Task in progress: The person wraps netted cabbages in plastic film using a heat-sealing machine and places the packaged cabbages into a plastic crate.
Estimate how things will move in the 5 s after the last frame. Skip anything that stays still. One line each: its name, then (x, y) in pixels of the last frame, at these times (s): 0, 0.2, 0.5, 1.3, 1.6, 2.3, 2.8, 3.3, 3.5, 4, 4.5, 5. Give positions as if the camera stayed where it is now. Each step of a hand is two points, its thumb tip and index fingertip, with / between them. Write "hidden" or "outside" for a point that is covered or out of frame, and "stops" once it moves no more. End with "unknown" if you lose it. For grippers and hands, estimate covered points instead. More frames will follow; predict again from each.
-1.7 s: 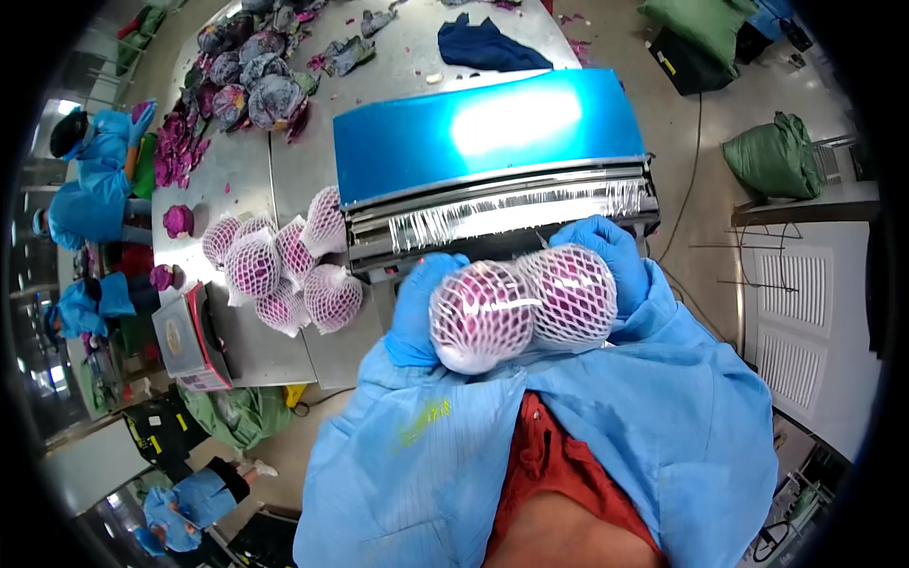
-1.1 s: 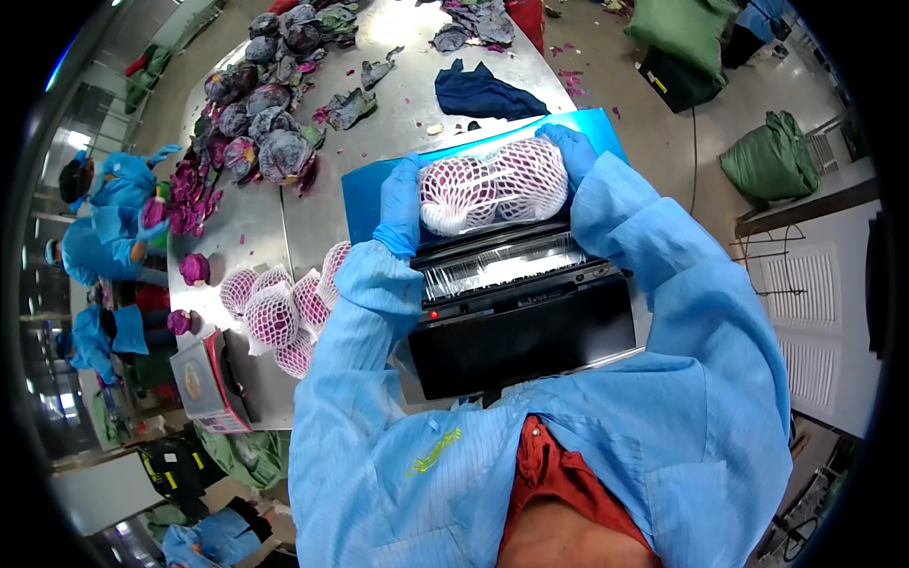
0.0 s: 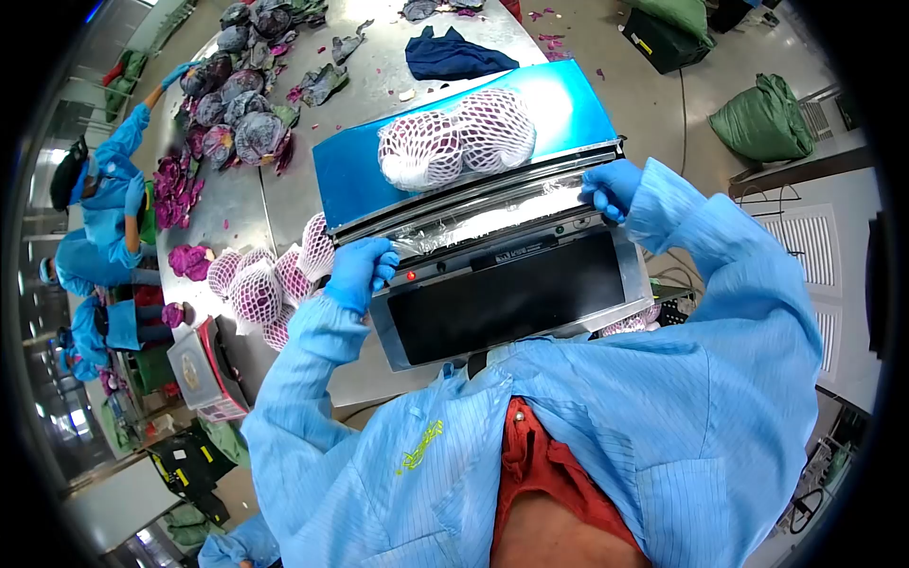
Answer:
pair of netted red cabbages: (456, 141) (456, 141) (456, 141) (509, 314) (506, 310) (515, 322) (519, 320) (559, 345) (554, 364) (502, 476) (532, 503) (603, 488)
clear plastic wrapping film: (490, 219) (484, 215) (446, 123) (501, 270) (494, 265) (491, 210) stops
left hand: (386, 239)/(392, 248) (324, 260)/(338, 276) (372, 165)/(339, 121) (440, 312)/(454, 322) (442, 371)/(444, 345) (401, 333)/(409, 346) (445, 317)/(438, 313) (485, 348)/(500, 343) (509, 369)/(523, 343) (486, 493)/(515, 444) (522, 504)/(541, 463) (619, 477)/(627, 463)
right hand: (586, 175)/(589, 192) (632, 167)/(636, 189) (543, 68)/(518, 52) (556, 277)/(553, 275) (595, 307)/(575, 278) (608, 272)/(611, 289) (567, 273)/(578, 278) (601, 270)/(612, 286) (571, 301)/(582, 310) (520, 433)/(528, 402) (522, 481)/(533, 474) (637, 464)/(621, 449)

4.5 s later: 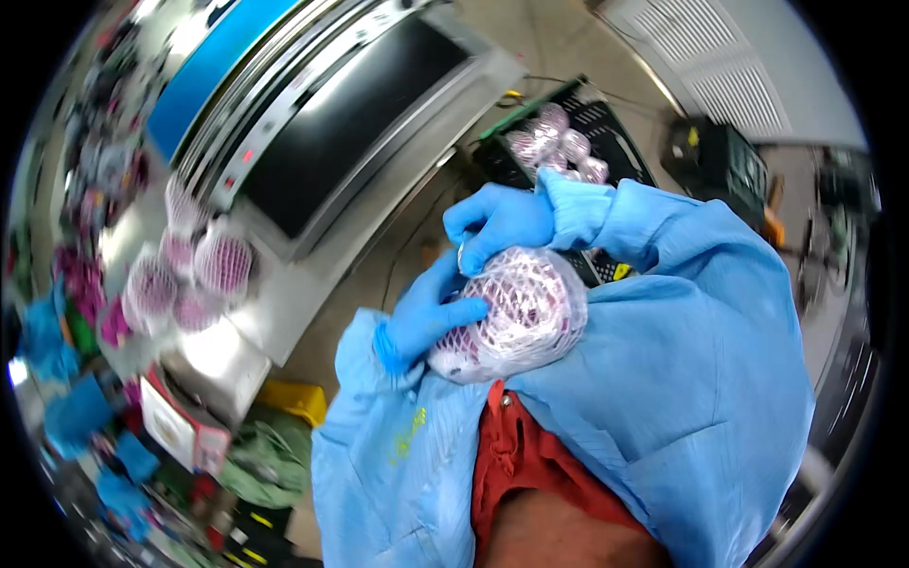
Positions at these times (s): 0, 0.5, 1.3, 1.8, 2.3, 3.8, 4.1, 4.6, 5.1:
pair of netted red cabbages: (511, 314) (614, 259) (576, 182) (547, 170) (549, 169) hidden hidden hidden hidden
single netted red cabbage: (151, 288) hidden hidden hidden hidden (157, 274) (139, 203) (241, 22) (241, 32)
wrapped pack of netted cabbages: hidden (620, 133) (563, 141) (554, 126) (553, 128) hidden hidden hidden hidden
left hand: (483, 306)/(482, 250) (608, 230)/(609, 221) (555, 162)/(544, 124) (546, 145)/(537, 109) (546, 148)/(539, 111) (125, 291)/(128, 281) (109, 238)/(108, 230) (195, 30)/(196, 38) (196, 44)/(186, 56)
right hand: (460, 272)/(473, 259) (623, 219)/(591, 212) (585, 180)/(579, 176) (552, 166)/(556, 172) (552, 165)/(559, 175) (136, 298)/(162, 258) (112, 208)/(123, 177) outside/(241, 9) outside/(258, 4)

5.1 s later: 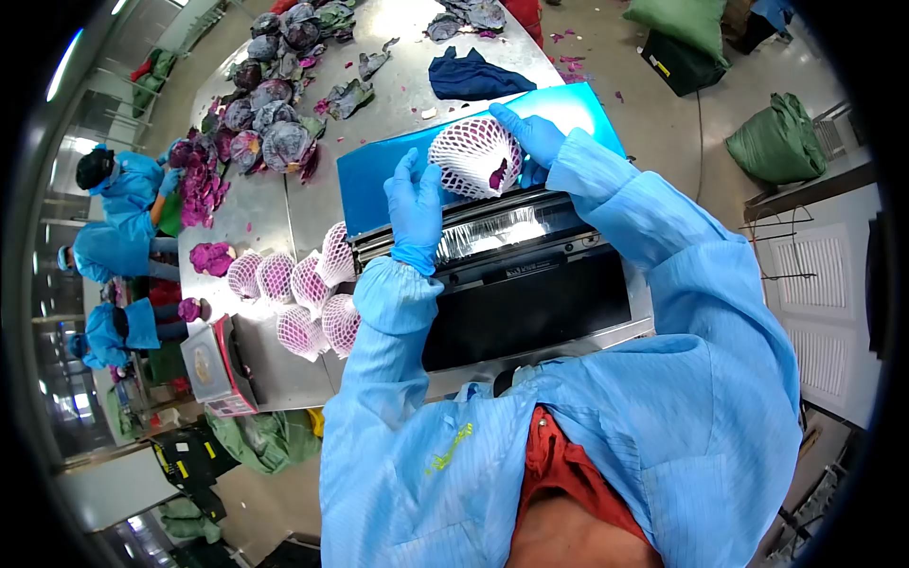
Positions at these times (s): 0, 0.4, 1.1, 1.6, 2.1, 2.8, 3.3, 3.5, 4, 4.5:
single netted red cabbage: (474, 156) (473, 156) (473, 156) (473, 156) (504, 277) (513, 326) (510, 338) (518, 339) (516, 332) (505, 423)
clear plastic wrapping film: (504, 229) (512, 226) (505, 237) (474, 143) (502, 237) (514, 270) (508, 226) stops
left hand: (435, 168)/(416, 155) (411, 271)/(389, 249) (403, 252)/(410, 261) (425, 171)/(393, 126) (464, 259)/(478, 291) (444, 362)/(456, 342) (420, 328)/(433, 336) (452, 324)/(447, 330) (503, 315)/(498, 293) (513, 428)/(529, 416)
right hand: (490, 109)/(505, 150) (586, 169)/(601, 179) (594, 194)/(595, 208) (523, 101)/(504, 88) (516, 254)/(522, 249) (595, 313)/(573, 302) (589, 298)/(591, 315) (580, 299)/(589, 304) (552, 313)/(547, 301) (542, 414)/(551, 408)

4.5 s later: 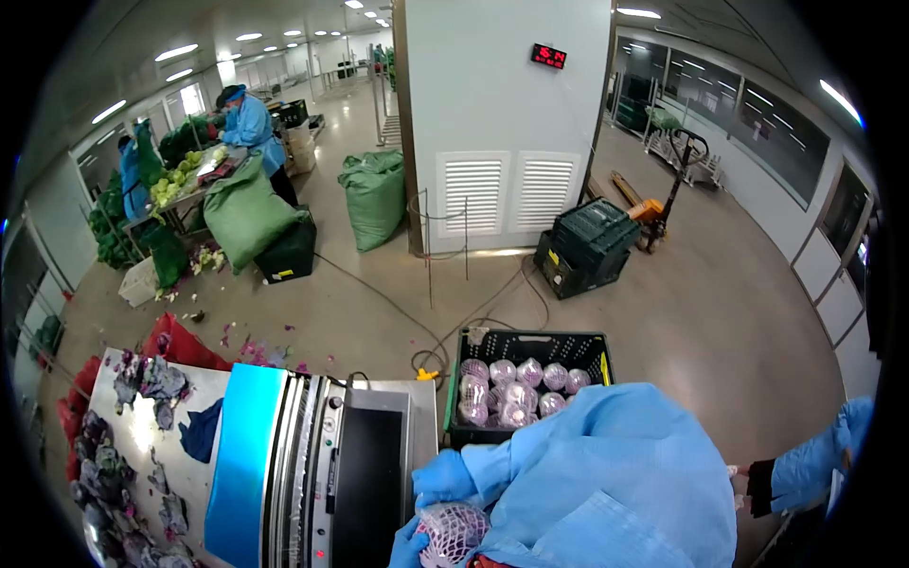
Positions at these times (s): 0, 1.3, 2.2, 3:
single netted red cabbage: (452, 534) (519, 387) hidden hidden
left hand: (427, 530)/(437, 514) (494, 382)/(493, 387) outside outside
right hand: (424, 504)/(427, 496) (521, 364)/(514, 367) (395, 522)/(383, 525) outside

